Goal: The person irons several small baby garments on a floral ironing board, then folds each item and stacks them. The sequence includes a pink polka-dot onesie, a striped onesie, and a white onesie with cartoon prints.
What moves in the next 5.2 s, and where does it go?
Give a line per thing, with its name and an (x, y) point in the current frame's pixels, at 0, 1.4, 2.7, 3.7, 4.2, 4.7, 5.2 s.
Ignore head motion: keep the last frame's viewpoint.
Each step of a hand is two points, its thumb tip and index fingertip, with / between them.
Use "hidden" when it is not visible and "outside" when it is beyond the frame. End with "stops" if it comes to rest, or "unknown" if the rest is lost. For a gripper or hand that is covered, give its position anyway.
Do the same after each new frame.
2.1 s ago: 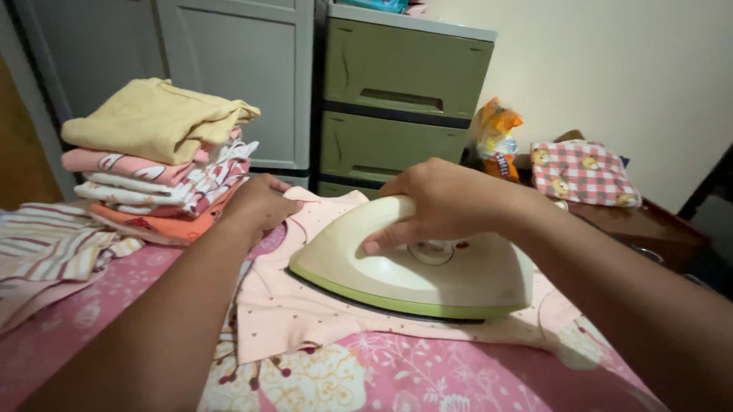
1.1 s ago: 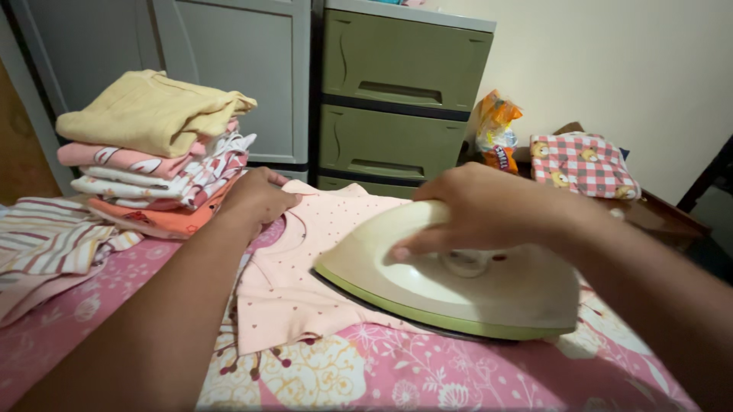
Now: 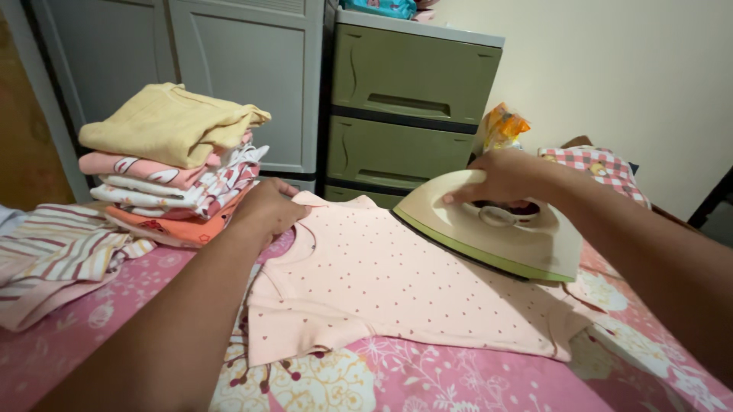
white and green clothes iron: (493, 229) (478, 247) (386, 305) (445, 228) (410, 212) (550, 167) (619, 179)
pink polka-dot onesie: (407, 278) (402, 292) (321, 230) (401, 293) (404, 288) (415, 281) (410, 278)
left hand: (310, 213)/(296, 201) (292, 212)/(312, 203) (296, 208)/(308, 205) (299, 215)/(301, 195) (295, 216)/(295, 194) (301, 212)/(303, 201) (309, 207)/(304, 203)
right hand: (443, 205)/(466, 190) (441, 238)/(452, 216) (348, 305)/(357, 253) (400, 207)/(429, 174) (365, 193)/(409, 186) (579, 103)/(567, 144) (687, 180)/(654, 189)

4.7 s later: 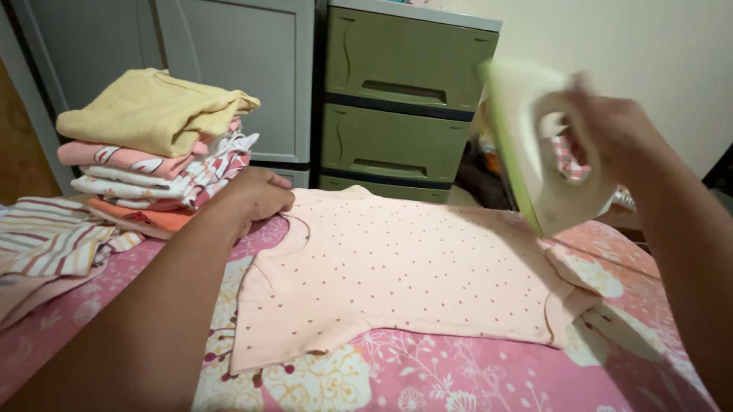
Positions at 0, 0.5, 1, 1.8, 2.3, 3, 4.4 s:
white and green clothes iron: (541, 151) (609, 163) (619, 157) (619, 157) (619, 157) (619, 157) (602, 156)
pink polka-dot onesie: (407, 269) (402, 266) (403, 266) (400, 260) (397, 245) (408, 248) (418, 256)
left hand: (290, 201)/(292, 191) (298, 196)/(293, 192) (298, 198)/(290, 194) (319, 181)/(314, 187) (308, 142)/(308, 141) (272, 257)/(279, 253) (292, 255)/(260, 259)
right hand: (570, 85)/(558, 128) (676, 162)/(644, 172) outside/(717, 151) (461, 219)/(440, 193) (478, 198)/(472, 184) (524, 296)/(508, 285) (632, 157)/(627, 165)

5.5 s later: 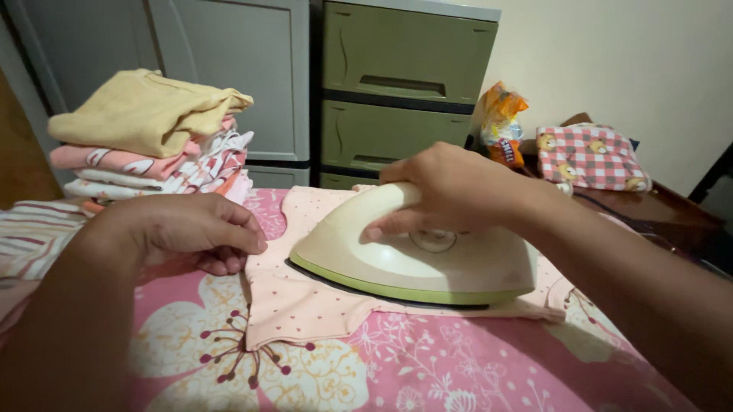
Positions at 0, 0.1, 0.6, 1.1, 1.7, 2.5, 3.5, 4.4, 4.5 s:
white and green clothes iron: (418, 252) (425, 253) (407, 248) (364, 242) (468, 247) (462, 232) (374, 205) (521, 231) (540, 230)
pink polka-dot onesie: (344, 303) (340, 301) (340, 301) (417, 296) (349, 268) (378, 269) (391, 271) (390, 255) (391, 255)
left hand: (264, 246)/(258, 250) (262, 247)/(256, 250) (258, 243)/(251, 248) (253, 247)/(253, 250) (256, 248)/(248, 255) (293, 183)/(277, 185) (268, 181)/(260, 161) (279, 194)/(278, 177) (278, 194)/(281, 178)
right hand: (370, 243)/(393, 203) (377, 243)/(398, 204) (361, 238)/(388, 207) (324, 238)/(338, 205) (422, 233)/(441, 200) (415, 212)/(435, 181) (326, 185)/(362, 164) (478, 207)/(499, 178) (489, 206)/(506, 176)

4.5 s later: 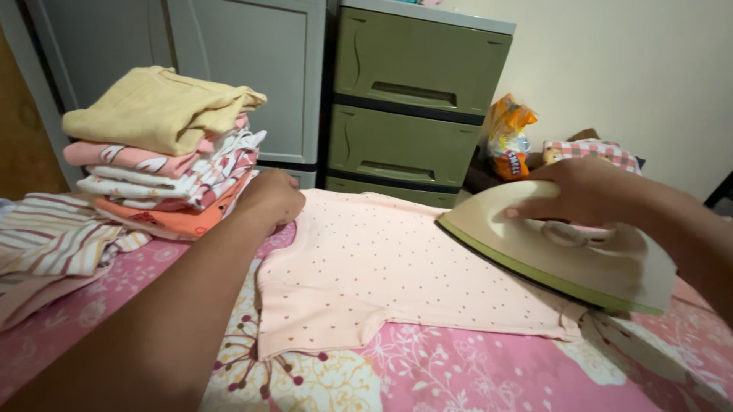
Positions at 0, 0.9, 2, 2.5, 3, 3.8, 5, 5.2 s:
white and green clothes iron: (555, 246) (516, 217) (474, 218) (508, 217) (618, 200) (705, 182) stops
pink polka-dot onesie: (401, 265) (403, 266) (402, 270) (405, 268) (416, 265) (442, 272) (432, 252) (434, 256)
left hand: (289, 201)/(292, 184) (302, 194)/(311, 185) (305, 192)/(305, 189) (301, 191)/(304, 190) (307, 203)/(306, 186) (383, 353)/(349, 311) (340, 262)/(347, 247) (325, 268)/(337, 264)
right hand: (504, 220)/(520, 189) (467, 195)/(486, 168) (438, 192)/(460, 167) (461, 197)/(479, 168) (610, 152)/(612, 164) outside (530, 283)/(532, 285) (549, 288)/(544, 293)

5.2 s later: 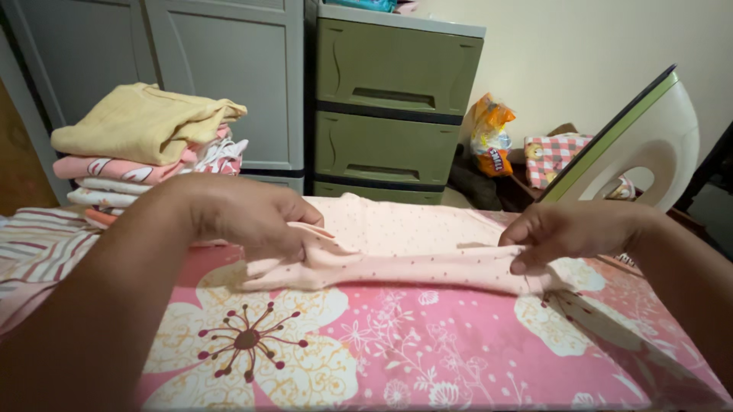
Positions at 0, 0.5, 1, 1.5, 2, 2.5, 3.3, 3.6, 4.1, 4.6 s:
pink polka-dot onesie: (407, 246) (400, 241) (394, 243) (397, 244) (389, 241) (406, 261) (394, 258) (366, 253) (386, 256) (375, 238)
left hand: (305, 260)/(318, 257) (303, 223)/(292, 204) (283, 234)/(286, 216) (301, 208)/(300, 208) (318, 185)/(313, 179) (342, 219)/(334, 203) (324, 198)/(344, 195) (323, 207)/(344, 201) (365, 233)/(390, 224) (371, 168)/(381, 191)
right hand: (514, 271)/(510, 277) (484, 243)/(491, 252) (484, 252)/(490, 249) (466, 222)/(444, 205) (468, 216)/(469, 208) (536, 250)/(533, 242) (502, 190)/(504, 191) (386, 218)/(387, 211) (461, 225)/(461, 224) (388, 171)/(390, 150)

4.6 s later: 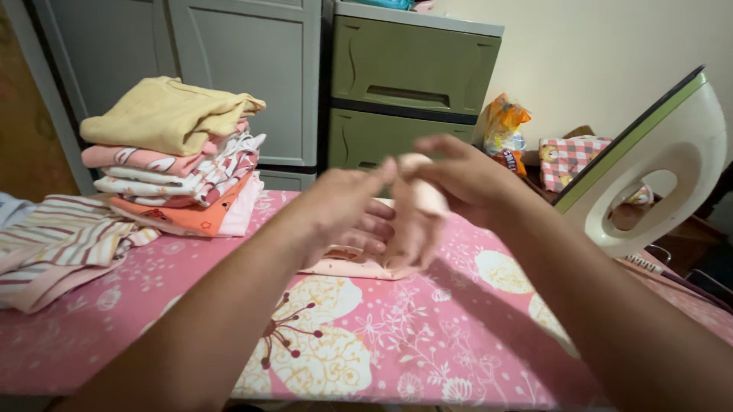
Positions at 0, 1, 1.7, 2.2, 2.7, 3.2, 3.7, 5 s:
pink polka-dot onesie: (395, 235) (320, 239) (313, 214) (264, 122) (168, 60) (162, 90) (136, 96) hidden
striped onesie: (69, 243) (69, 243) (69, 243) (69, 243) (69, 243) (69, 243) (38, 235) (222, 162)
left hand: (394, 164)/(402, 188) (310, 203)/(296, 175) (307, 164)/(306, 191) (215, 112)/(246, 95) (107, 53)/(131, 52) (107, 224)/(87, 225) (42, 207)/(46, 209) (179, 34)/(200, 58)
right hand: (409, 168)/(411, 148) (334, 236)/(334, 201) (321, 186)/(346, 119) (314, 84)/(299, 104) (195, 35)/(201, 38) (194, 50)/(205, 56) (136, 91)/(145, 81) (305, 24)/(272, 68)

